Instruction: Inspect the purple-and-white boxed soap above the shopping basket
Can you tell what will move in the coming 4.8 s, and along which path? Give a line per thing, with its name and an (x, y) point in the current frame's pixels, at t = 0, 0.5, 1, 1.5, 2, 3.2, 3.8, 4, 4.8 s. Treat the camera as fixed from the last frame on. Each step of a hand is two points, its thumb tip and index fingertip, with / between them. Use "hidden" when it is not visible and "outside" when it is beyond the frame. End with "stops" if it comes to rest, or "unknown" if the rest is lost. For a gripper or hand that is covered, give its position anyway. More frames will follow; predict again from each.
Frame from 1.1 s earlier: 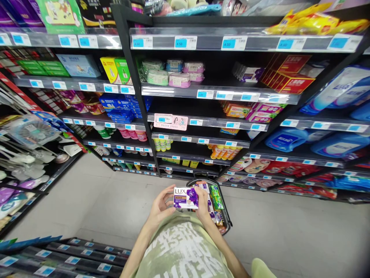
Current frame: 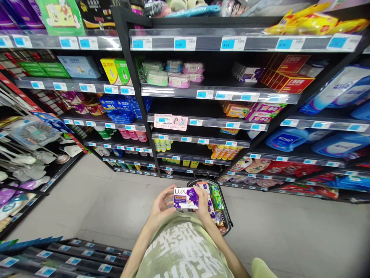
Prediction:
purple-and-white LUX soap box: (186, 198) (186, 198) (186, 196) (178, 189) (166, 194) stops
left hand: (175, 208)/(174, 192) (175, 207)/(174, 191) (175, 207)/(174, 191) (177, 205)/(168, 182) (156, 196)/(170, 190) (154, 194)/(174, 192) (154, 193)/(175, 193) stops
right hand: (195, 187)/(195, 196) (195, 186)/(195, 196) (194, 186)/(195, 195) (188, 185)/(189, 197) (174, 201)/(174, 189) (174, 206)/(175, 186) stops

